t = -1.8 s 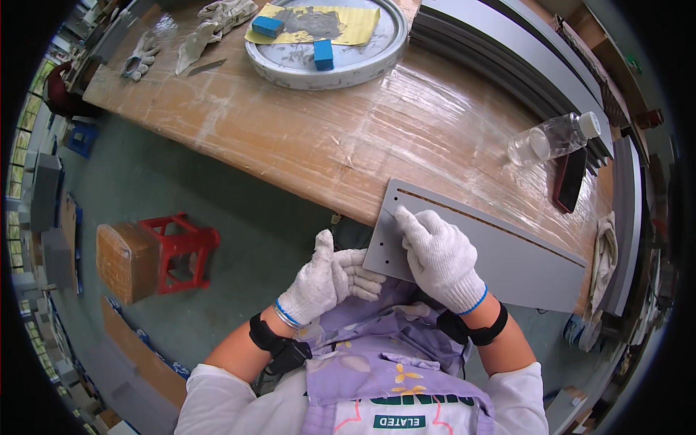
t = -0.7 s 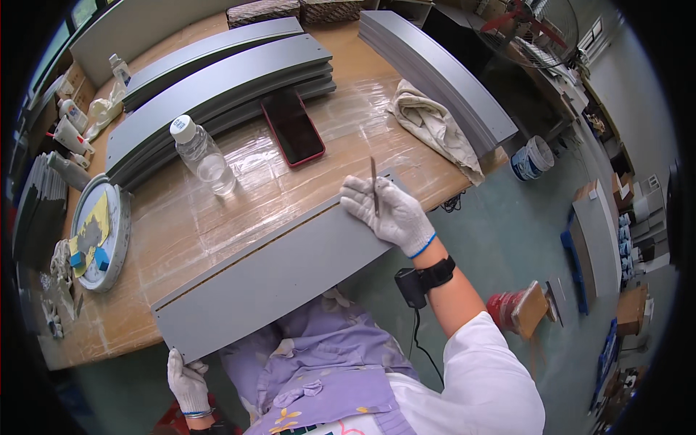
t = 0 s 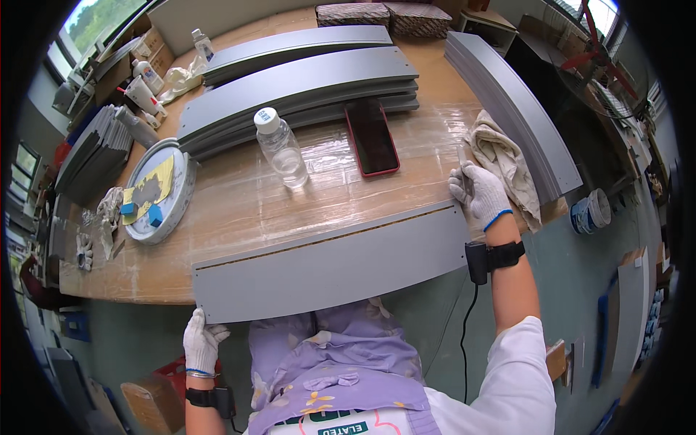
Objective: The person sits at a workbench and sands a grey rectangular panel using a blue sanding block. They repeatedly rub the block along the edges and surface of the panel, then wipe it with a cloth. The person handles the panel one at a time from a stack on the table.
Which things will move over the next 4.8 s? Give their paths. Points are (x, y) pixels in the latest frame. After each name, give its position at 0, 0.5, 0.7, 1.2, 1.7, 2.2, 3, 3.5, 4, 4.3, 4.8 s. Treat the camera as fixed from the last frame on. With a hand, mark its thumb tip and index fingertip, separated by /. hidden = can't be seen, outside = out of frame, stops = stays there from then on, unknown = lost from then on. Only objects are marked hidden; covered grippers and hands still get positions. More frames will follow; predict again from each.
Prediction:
grey rectangular panel: (335, 266) (299, 261) (299, 261) (299, 261) (325, 258) (309, 259) (314, 268) (321, 266) (304, 277) (319, 271) (321, 274)
blue sanding block: (155, 215) (155, 215) (155, 215) (155, 215) (160, 212) (185, 258) (174, 296) (180, 328) (190, 257) (184, 269) (192, 273)
left hand: (197, 310)/(207, 309) (312, 371)/(307, 347) (315, 425)/(321, 397) (242, 377)/(242, 373) (229, 317)/(252, 317) (230, 310)/(247, 305) (233, 323)/(252, 322) (231, 324)/(251, 319) (232, 323)/(246, 316) (251, 321)/(260, 314) (247, 321)/(260, 316)
right hand: (467, 165)/(461, 166) (420, 174)/(421, 172) (401, 191)/(402, 195) (221, 243)/(236, 235) (156, 222)/(172, 191) (192, 257)/(188, 239) (190, 296)/(169, 290) (197, 326)/(174, 320) (194, 256)/(190, 238) (190, 269)/(182, 254) (198, 270)/(192, 255)

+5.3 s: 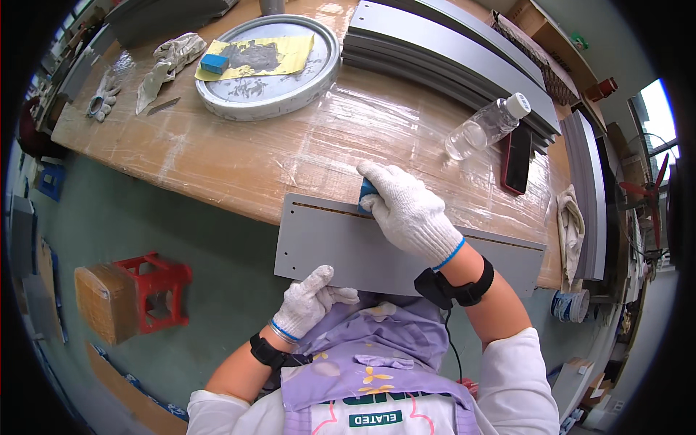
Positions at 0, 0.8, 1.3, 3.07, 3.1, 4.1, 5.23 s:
grey rectangular panel: (413, 256) (403, 248) (395, 245) (417, 259) (416, 259) (411, 255) (414, 253)
blue sanding block: (369, 194) (378, 221) (379, 219) (398, 198) (405, 201) (517, 222) (546, 234)
left hand: (323, 267)/(342, 272) (326, 271)/(343, 270) (334, 272)/(346, 268) (316, 268)/(335, 270) (314, 267)/(332, 270) (294, 255)/(306, 256) (288, 253)/(300, 254)
right hand: (380, 196)/(375, 168) (381, 240)/(378, 203) (383, 236)/(377, 201) (399, 210)/(399, 180) (414, 212)/(415, 184) (522, 228)/(524, 210) (546, 235)/(549, 219)

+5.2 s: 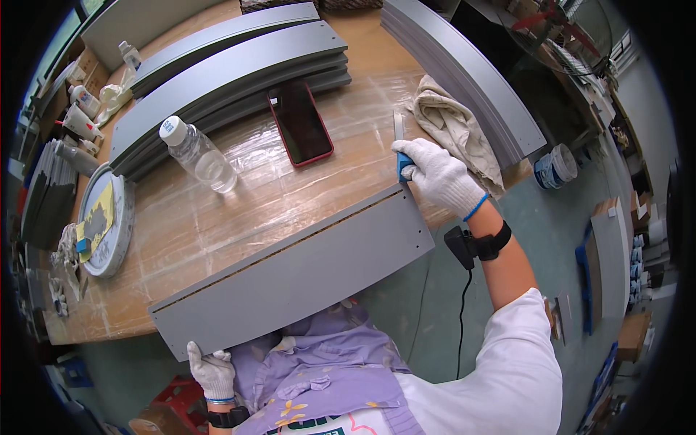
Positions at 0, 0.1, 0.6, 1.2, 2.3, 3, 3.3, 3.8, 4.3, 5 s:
grey rectangular panel: (296, 274) (296, 275) (296, 274) (296, 272) (297, 273) (295, 272) (296, 271) (291, 274) (294, 278) (287, 286)
blue sanding block: (405, 165) (401, 166) (402, 167) (403, 166) (403, 170) (401, 165) (411, 160) (284, 220) (380, 189) (373, 205)
right hand: (405, 167)/(397, 146) (403, 168)/(395, 147) (407, 167)/(396, 147) (409, 170)/(397, 150) (411, 172)/(396, 152) (409, 168)/(396, 148) (414, 159)/(407, 137) (296, 224)/(283, 204) (384, 195)/(384, 163) (396, 189)/(377, 180)

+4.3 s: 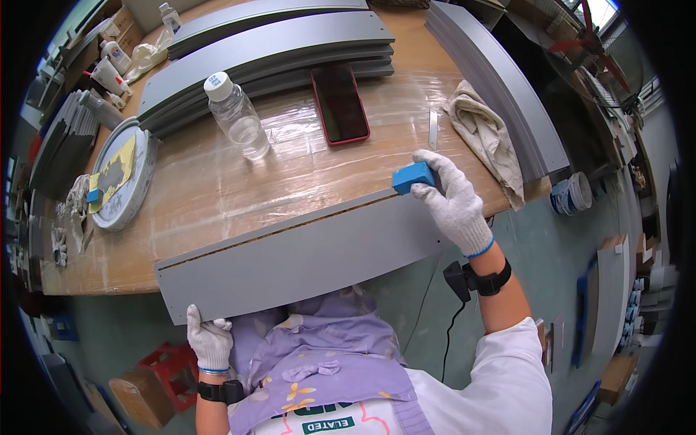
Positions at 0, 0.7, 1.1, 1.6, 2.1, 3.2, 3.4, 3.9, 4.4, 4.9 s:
grey rectangular panel: (308, 257) (300, 263) (298, 265) (298, 263) (298, 262) (315, 249) (315, 249) (319, 246) (315, 243) (318, 239)
blue sanding block: (412, 178) (404, 193) (395, 194) (375, 203) (376, 204) (457, 178) (445, 176) (450, 198) (463, 245) (469, 244)
left hand: (189, 303)/(199, 300) (191, 306)/(200, 304) (192, 304)/(203, 303) (193, 305)/(204, 303) (193, 305)/(203, 301) (229, 292)/(246, 289) (226, 291)/(240, 289) (218, 291)/(232, 288) stops
right hand: (416, 185)/(419, 154) (429, 180)/(411, 169) (399, 207)/(400, 169) (389, 217)/(367, 187) (390, 217)/(367, 187) (459, 180)/(463, 159) (450, 180)/(452, 153) (455, 201)/(455, 175) (464, 249)/(468, 225) (464, 250)/(480, 229)

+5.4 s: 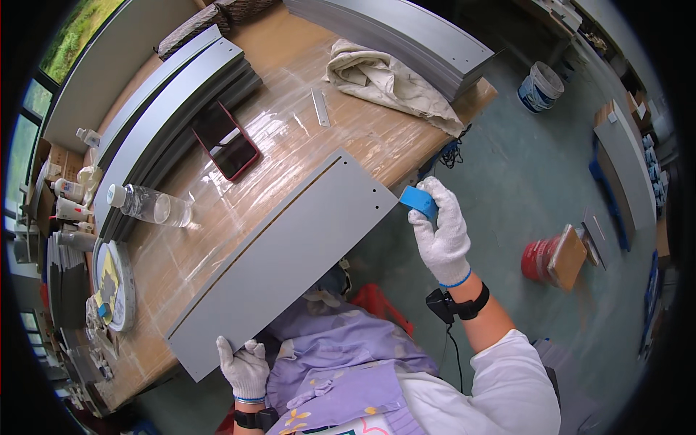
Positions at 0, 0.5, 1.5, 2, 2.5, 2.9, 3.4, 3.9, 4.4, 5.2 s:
grey rectangular panel: (285, 261) (283, 257) (269, 271) (260, 281) (252, 288) (235, 299) (215, 313) (205, 325) (196, 336) (198, 334)
blue sanding block: (419, 201) (433, 191) (353, 250) (297, 303) (265, 332) (263, 336) (239, 356) (224, 369) (209, 387) (207, 377)
left hand: (216, 338)/(228, 330) (222, 334)/(232, 329) (216, 351)/(234, 339) (206, 360)/(220, 350) (188, 376)/(198, 354) (189, 376)/(202, 352) (189, 374)/(205, 350) (192, 373)/(208, 351) stops
right hand: (413, 212)/(430, 180) (429, 196)/(449, 170) (359, 253)/(360, 228) (315, 301)/(293, 289) (292, 327)/(257, 324) (292, 332)/(251, 331) (268, 355)/(231, 351) (250, 363)/(213, 362) (229, 379)/(199, 376) (233, 376)/(195, 369)

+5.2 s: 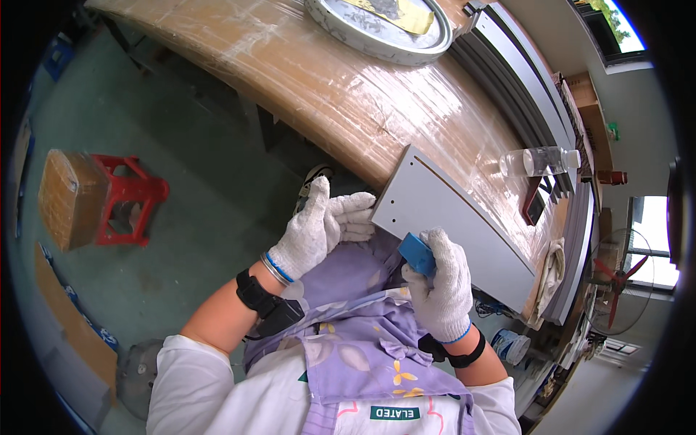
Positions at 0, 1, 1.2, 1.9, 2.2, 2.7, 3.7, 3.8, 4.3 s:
grey rectangular panel: (461, 228) (458, 245) (452, 240) (444, 231) (459, 241) (470, 237) (459, 248) stops
blue sanding block: (418, 253) (463, 286) (505, 315) (513, 318) (507, 316) (493, 254) (393, 34) stops
left hand: (316, 178)/(369, 202) (317, 166)/(349, 180) (312, 163)/(337, 174) (314, 160)/(328, 166) (319, 168)/(340, 177) (323, 174)/(354, 189) (316, 174)/(350, 200) (317, 173)/(351, 198) (327, 183)/(362, 202)
right hand: (406, 273)/(424, 234) (447, 295)/(476, 282) (497, 315)/(517, 313) (507, 319)/(525, 320) (501, 316)/(518, 315) (488, 260)/(505, 235) (536, 213)/(528, 204) (572, 239)/(569, 236) (546, 273)/(549, 271)

